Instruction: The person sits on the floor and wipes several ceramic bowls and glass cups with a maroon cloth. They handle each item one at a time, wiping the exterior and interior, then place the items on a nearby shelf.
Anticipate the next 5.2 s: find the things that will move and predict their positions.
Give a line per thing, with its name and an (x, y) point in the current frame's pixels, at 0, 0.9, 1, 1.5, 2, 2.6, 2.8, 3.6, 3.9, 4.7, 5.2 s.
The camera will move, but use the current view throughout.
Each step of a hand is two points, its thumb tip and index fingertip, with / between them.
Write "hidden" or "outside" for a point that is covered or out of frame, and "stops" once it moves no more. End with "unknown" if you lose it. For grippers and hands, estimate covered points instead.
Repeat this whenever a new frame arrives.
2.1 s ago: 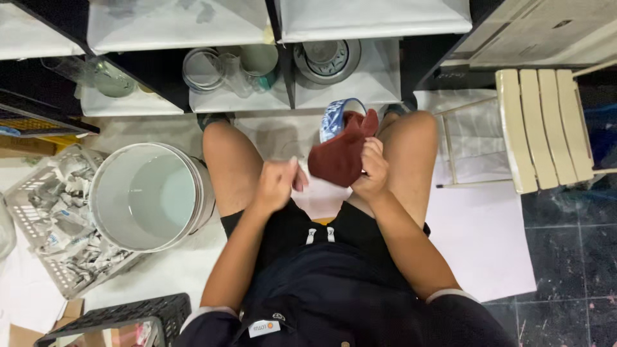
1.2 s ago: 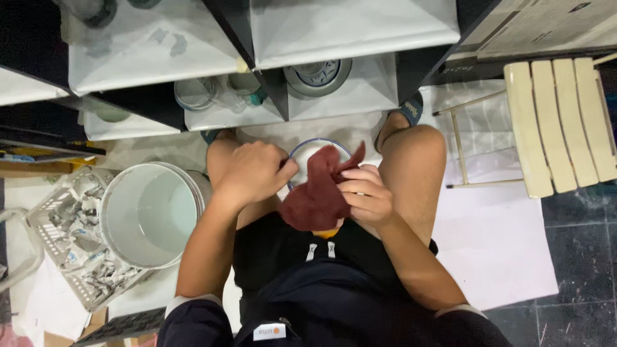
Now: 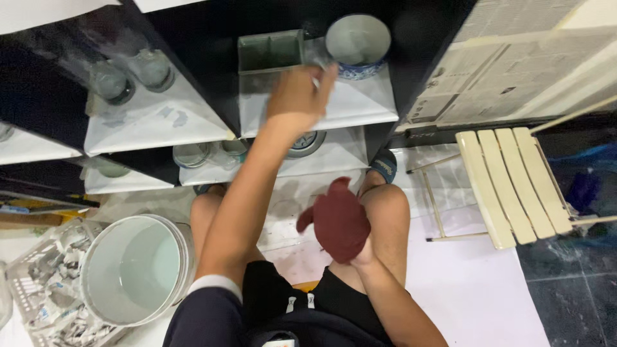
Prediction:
maroon cloth: (339, 222) (339, 211) (338, 214) (317, 217) (276, 250) (268, 244) (293, 222) (327, 211) (326, 214) (314, 234) (316, 208)
clear glass cup: hidden hidden hidden (254, 159) (141, 266) (128, 255) (233, 229) (294, 211) (303, 217) (298, 222) (249, 210)
left hand: (329, 75)/(323, 95) (299, 138)/(301, 129) (299, 140)/(300, 132) (256, 181)/(254, 177) (131, 281)/(136, 280) (111, 269)/(121, 271) (228, 240)/(221, 240) (304, 224)/(297, 225) (320, 242)/(300, 241) (296, 253)/(290, 207) (262, 221)/(243, 191)
right hand: (327, 213)/(336, 198) (308, 194)/(331, 176) (309, 198)/(331, 180) (299, 217)/(300, 203) (262, 254)/(253, 241) (258, 249)/(244, 234) (281, 236)/(274, 216) (292, 226)/(290, 209) (293, 223)/(292, 202) (301, 237)/(292, 219) (303, 220)/(298, 215)

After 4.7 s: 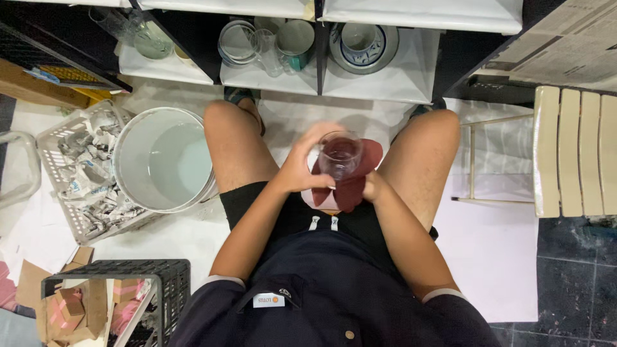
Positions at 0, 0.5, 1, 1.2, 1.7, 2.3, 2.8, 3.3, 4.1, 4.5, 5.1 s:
maroon cloth: (349, 175) (352, 152) (353, 154) (326, 171) (326, 168) (338, 167) (343, 157) (345, 165) (344, 159) (337, 162) (338, 167)
clear glass cup: (339, 157) (288, 135) (304, 144) (306, 160) (307, 156) (321, 152) (323, 143) (325, 151) (325, 145) (322, 148) (318, 154)
left hand: (337, 184)/(341, 135) (301, 149)/(285, 114) (308, 154)/(303, 129) (304, 141)/(307, 144) (309, 154)/(307, 139) (316, 142)/(323, 150) (315, 152)/(322, 128) (314, 145)/(322, 152) (300, 135)/(320, 136) (309, 144)/(319, 144) (308, 137)/(320, 146)
right hand: (335, 175)/(328, 156) (336, 161)/(331, 156) (332, 163)/(327, 149) (307, 182)/(300, 168) (330, 156)/(320, 152) (318, 184)/(316, 178) (334, 165)/(329, 149) (330, 177)/(319, 158) (332, 171)/(322, 149) (327, 169)/(323, 152) (309, 171)/(304, 157)

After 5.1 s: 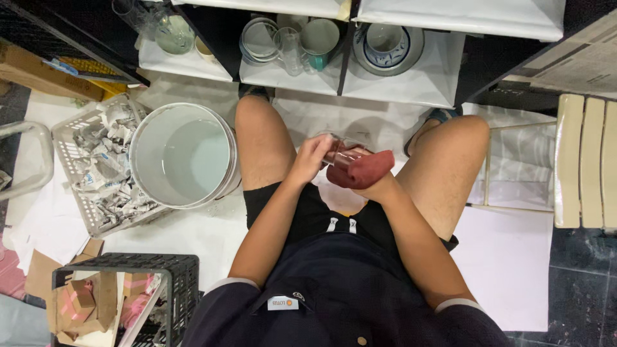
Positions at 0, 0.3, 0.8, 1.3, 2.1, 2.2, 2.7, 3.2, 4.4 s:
maroon cloth: (362, 170) (363, 164) (368, 166) (363, 164) (346, 157) (345, 160) (366, 154) (379, 149) (371, 149)
clear glass cup: (340, 155) (344, 152) (343, 154) (347, 153) (329, 149) (330, 150) (346, 148) (341, 147) (335, 150)
left hand: (330, 138)/(340, 147) (334, 145)/(341, 145) (322, 136)/(341, 134) (339, 145)/(344, 143) (320, 135)/(342, 139) (324, 138)/(342, 144) (352, 159)/(343, 128) (322, 133)/(344, 151) (312, 139)/(322, 150)
right hand: (332, 173)/(327, 159) (345, 169)/(340, 162) (342, 175)/(339, 166) (350, 172)/(342, 170) (340, 173)/(352, 138) (337, 175)/(350, 135) (370, 142)/(358, 136) (358, 160)/(362, 155) (356, 161)/(371, 136)

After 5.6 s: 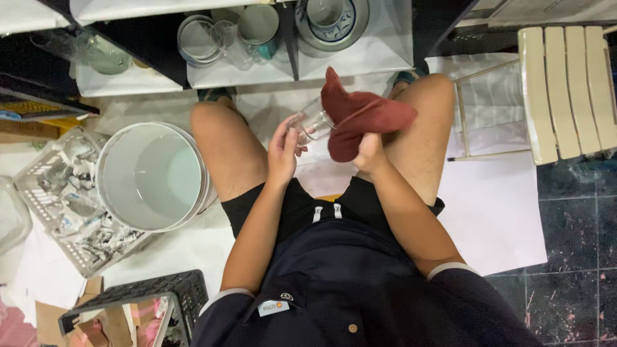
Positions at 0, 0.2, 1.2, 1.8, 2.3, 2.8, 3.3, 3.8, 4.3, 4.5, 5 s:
maroon cloth: (362, 116) (337, 131) (339, 142) (354, 126) (324, 132) (321, 139) (325, 131) (339, 130) (329, 133) (335, 136) (340, 135)
clear glass cup: (312, 121) (313, 125) (317, 132) (293, 125) (302, 126) (301, 133) (304, 133) (317, 128) (309, 134) (313, 137) (314, 142)
left hand: (294, 129)/(297, 115) (299, 135)/(299, 118) (294, 129)/(306, 120) (277, 138)/(299, 129) (303, 152)/(303, 129) (286, 132)/(316, 135) (312, 152)/(303, 128) (285, 138)/(313, 148) (287, 144)/(312, 142) (290, 148)/(309, 148) (313, 159)/(309, 136)
right hand: (342, 142)/(350, 113) (324, 152)/(323, 128) (318, 158)/(316, 137) (343, 133)/(348, 112) (306, 152)/(303, 133) (308, 143)/(308, 123) (311, 139)/(311, 118) (316, 134)/(318, 112) (315, 135)/(317, 112) (315, 131)/(317, 107) (315, 132)/(317, 107)

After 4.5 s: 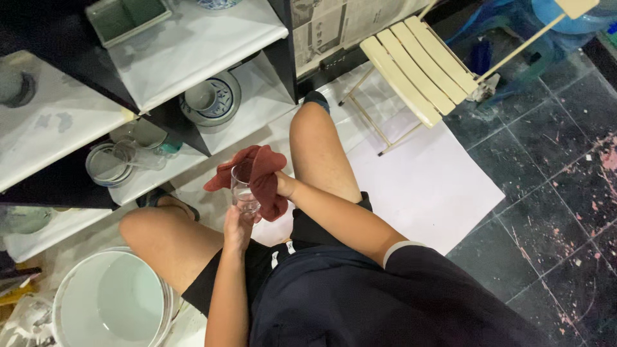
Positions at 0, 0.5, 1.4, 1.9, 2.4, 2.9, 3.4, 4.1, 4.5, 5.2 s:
maroon cloth: (260, 178) (263, 176) (259, 168) (262, 167) (266, 155) (256, 161) (264, 173) (250, 186) (254, 178) (247, 195)
clear glass cup: (245, 188) (247, 192) (240, 181) (247, 178) (219, 177) (238, 178) (233, 178) (229, 183) (232, 179) (234, 190)
left hand: (231, 207)/(250, 198) (255, 206)/(243, 189) (245, 197)/(236, 180) (244, 195)/(250, 183) (208, 198)/(222, 184) (220, 193)/(231, 182) (220, 194)/(228, 181) (225, 193)/(233, 183) (229, 195)/(224, 182) (234, 206)/(231, 191)
right hand: (240, 183)/(233, 163) (240, 184)/(231, 163) (235, 184)/(224, 158) (241, 179)/(231, 151) (260, 149)/(256, 126) (257, 171)/(245, 144) (254, 170)/(262, 142) (239, 173)/(224, 160) (248, 176)/(247, 171) (250, 202)/(239, 198)

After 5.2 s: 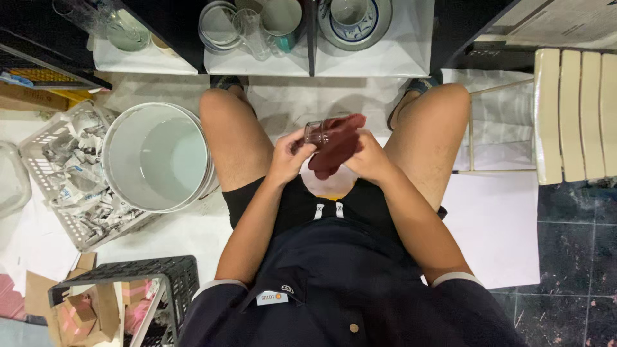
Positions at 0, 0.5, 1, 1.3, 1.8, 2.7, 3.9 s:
maroon cloth: (336, 146) (336, 147) (331, 153) (344, 148) (348, 145) (346, 148) (342, 132)
clear glass cup: (325, 132) (324, 133) (322, 145) (332, 138) (331, 139) (333, 137) (321, 133)
left hand: (314, 147)/(318, 130) (311, 146)/(318, 124) (302, 133)/(320, 142) (323, 143)/(331, 143) (315, 134)/(330, 137) (311, 132)/(327, 135) (324, 152)/(321, 127)
right hand: (335, 153)/(327, 143) (337, 148)/(333, 139) (334, 154)/(331, 146) (348, 146)/(343, 140) (347, 144)/(344, 138) (345, 149)/(341, 136) (359, 146)/(344, 110)

